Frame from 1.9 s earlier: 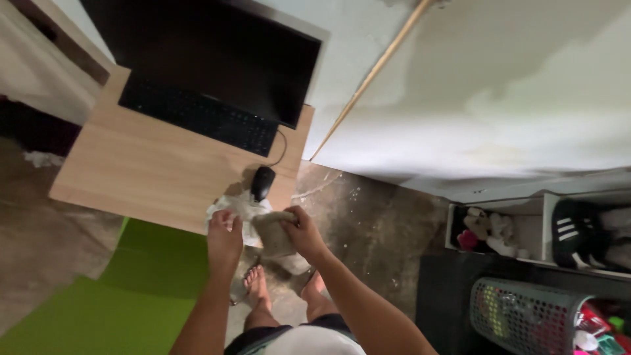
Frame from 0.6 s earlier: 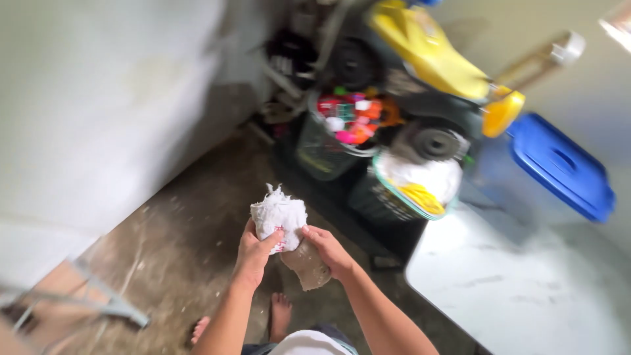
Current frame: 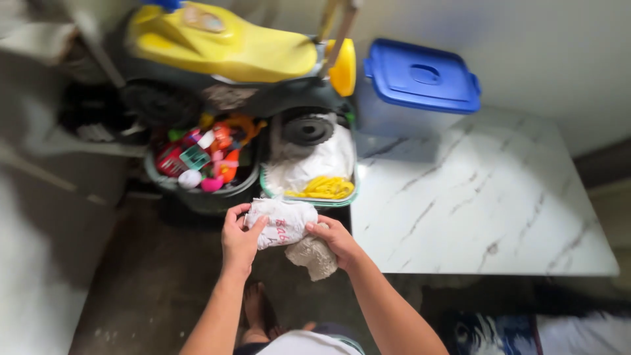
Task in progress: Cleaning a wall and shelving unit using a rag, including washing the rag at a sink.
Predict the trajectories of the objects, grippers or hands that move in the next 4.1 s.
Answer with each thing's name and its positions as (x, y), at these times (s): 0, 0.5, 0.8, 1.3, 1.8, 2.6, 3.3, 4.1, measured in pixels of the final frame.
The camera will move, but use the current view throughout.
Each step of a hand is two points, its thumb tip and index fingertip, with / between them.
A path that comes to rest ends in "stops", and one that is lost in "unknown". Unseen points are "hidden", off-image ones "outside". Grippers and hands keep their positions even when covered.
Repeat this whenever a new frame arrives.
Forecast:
white cloth with red print: (282, 222) (341, 175) (380, 124) (429, 66) (425, 72) (425, 72) hidden hidden
beige rag: (313, 255) (357, 207) (394, 158) (440, 107) (426, 133) (465, 201) outside outside
left hand: (266, 217)/(253, 205) (327, 171)/(329, 153) (371, 125)/(374, 110) (424, 76)/(425, 53) (428, 88)/(429, 76) (469, 187)/(462, 187) outside outside
right hand: (307, 224)/(299, 221) (362, 178)/(358, 173) (400, 131)/(396, 125) (449, 83)/(462, 76) (437, 112)/(435, 110) (491, 198)/(489, 192) outside outside

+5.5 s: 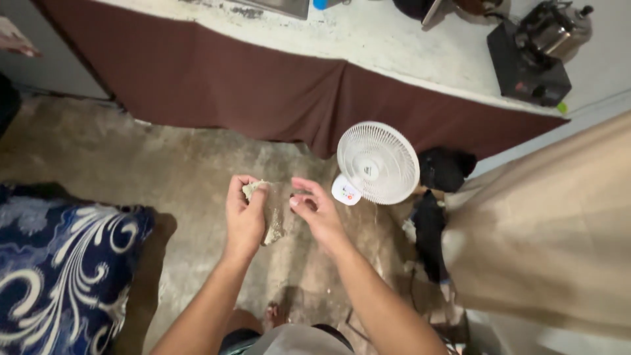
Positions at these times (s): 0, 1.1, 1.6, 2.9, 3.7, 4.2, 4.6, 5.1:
beige rag: (270, 209) outside outside outside outside outside stops
left hand: (262, 187)/(259, 186) outside outside outside outside outside outside outside
right hand: (292, 203)/(293, 182) outside outside outside outside outside outside outside

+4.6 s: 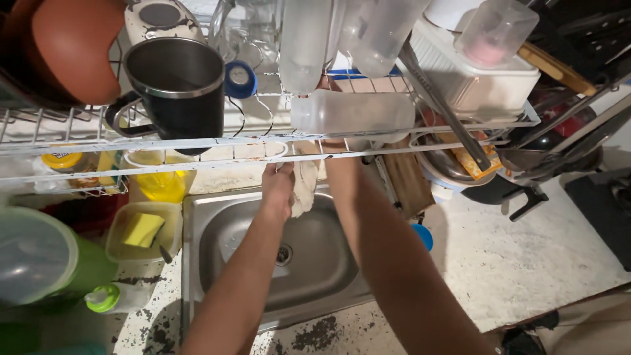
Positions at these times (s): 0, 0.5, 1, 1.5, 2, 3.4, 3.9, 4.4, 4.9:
beige rag: (304, 185) (306, 185) (284, 195) (286, 201) (293, 214) (283, 209) (273, 220) (282, 242) (277, 235)
left hand: (291, 161)/(289, 156) (295, 169)/(294, 164) (289, 193)/(291, 184) (273, 209)/(268, 206) (281, 215)/(277, 211) (286, 199)/(282, 203) (275, 216)/(274, 221) (264, 239)/(266, 242) (259, 220)/(260, 231)
right hand: (303, 126)/(314, 111) (303, 130)/(314, 128) (295, 182)/(284, 183) (294, 188)/(290, 185) (310, 191)/(311, 191) (286, 203)/(268, 205) (277, 204)/(268, 210) (294, 219)/(293, 222) (295, 221)/(297, 225)

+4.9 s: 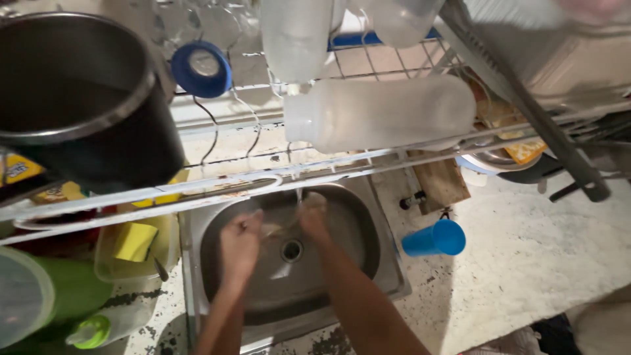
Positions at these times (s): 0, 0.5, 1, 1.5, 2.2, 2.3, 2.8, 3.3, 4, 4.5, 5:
beige rag: (281, 227) (302, 197) (299, 186) (293, 219) (294, 207) (289, 202) (290, 211) (289, 207) (295, 207) (309, 214) (297, 221)
left hand: (257, 219)/(259, 230) (302, 192)/(294, 190) (307, 186)/(304, 190) (279, 214)/(286, 219) (282, 220)/(266, 209) (287, 216)/(277, 203) (288, 200)/(288, 200) (286, 207)/(272, 190) (296, 218)/(289, 197) (306, 246)/(303, 237) (309, 236)/(300, 232)
right hand: (300, 208)/(303, 211) (305, 199)/(305, 187) (315, 198)/(296, 190) (299, 194)/(292, 198) (290, 205)/(290, 199) (291, 202)/(288, 195) (304, 207)/(308, 193) (300, 200)/(297, 197) (304, 191)/(289, 194) (300, 206)/(306, 212) (300, 152)/(308, 131)

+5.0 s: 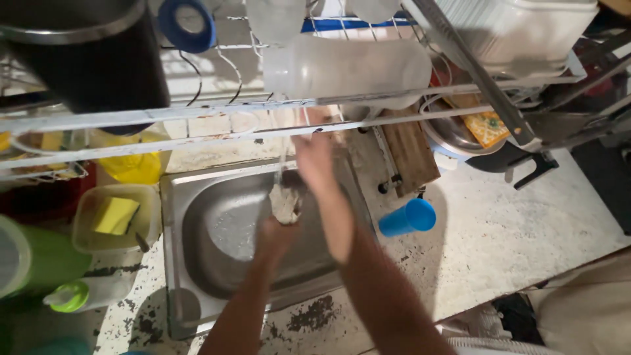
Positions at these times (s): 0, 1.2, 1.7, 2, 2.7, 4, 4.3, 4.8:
beige rag: (285, 204) (291, 226) (325, 230) (323, 230) (395, 238) hidden hidden hidden
blue plastic cup: (407, 218) (407, 218) (407, 218) (407, 218) (409, 214) (141, 273) (130, 270) (102, 277)
baby bottle with green collar: (87, 294) (87, 294) hidden hidden hidden (62, 298) (22, 305) (98, 275)
left hand: (297, 219)/(287, 215) (303, 243)/(291, 230) (327, 255)/(317, 236) (333, 264)/(323, 250) (387, 243)/(378, 211) (87, 287)/(40, 301) (54, 289)/outside (135, 268)/(60, 285)
right hand: (291, 133)/(299, 113) (288, 210)/(296, 197) (319, 225)/(327, 224) (323, 221)/(324, 222) (385, 239)/(400, 232) (142, 294)/(152, 259) (147, 292)/(149, 259) (159, 252)/(149, 258)

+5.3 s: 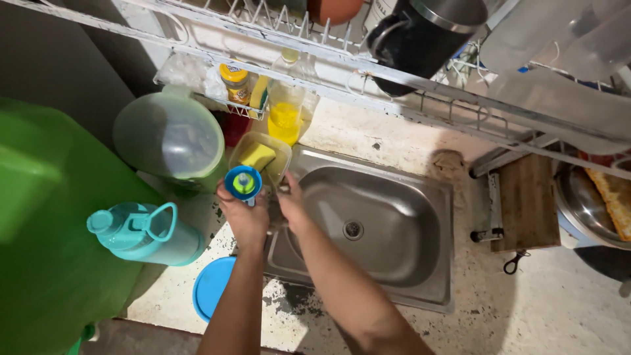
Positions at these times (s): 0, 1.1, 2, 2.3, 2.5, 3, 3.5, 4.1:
beige rag: hidden (290, 280) (298, 314) (352, 294) (388, 297) (482, 293) outside outside
round container with blue lid: (214, 288) (214, 288) (246, 274) (336, 249) (393, 258) (513, 286) outside hidden
left hand: (261, 192)/(227, 177) (267, 211)/(218, 214) (219, 243)/(212, 237) (330, 266)/(307, 216) (384, 286)/(354, 215) (470, 290)/(452, 244) (572, 341)/(550, 277) outside
right hand: (272, 190)/(281, 168) (271, 243)/(265, 244) (254, 306)/(253, 249) (328, 275)/(342, 227) (370, 282)/(384, 231) (451, 300)/(474, 254) (538, 343)/(610, 282) outside

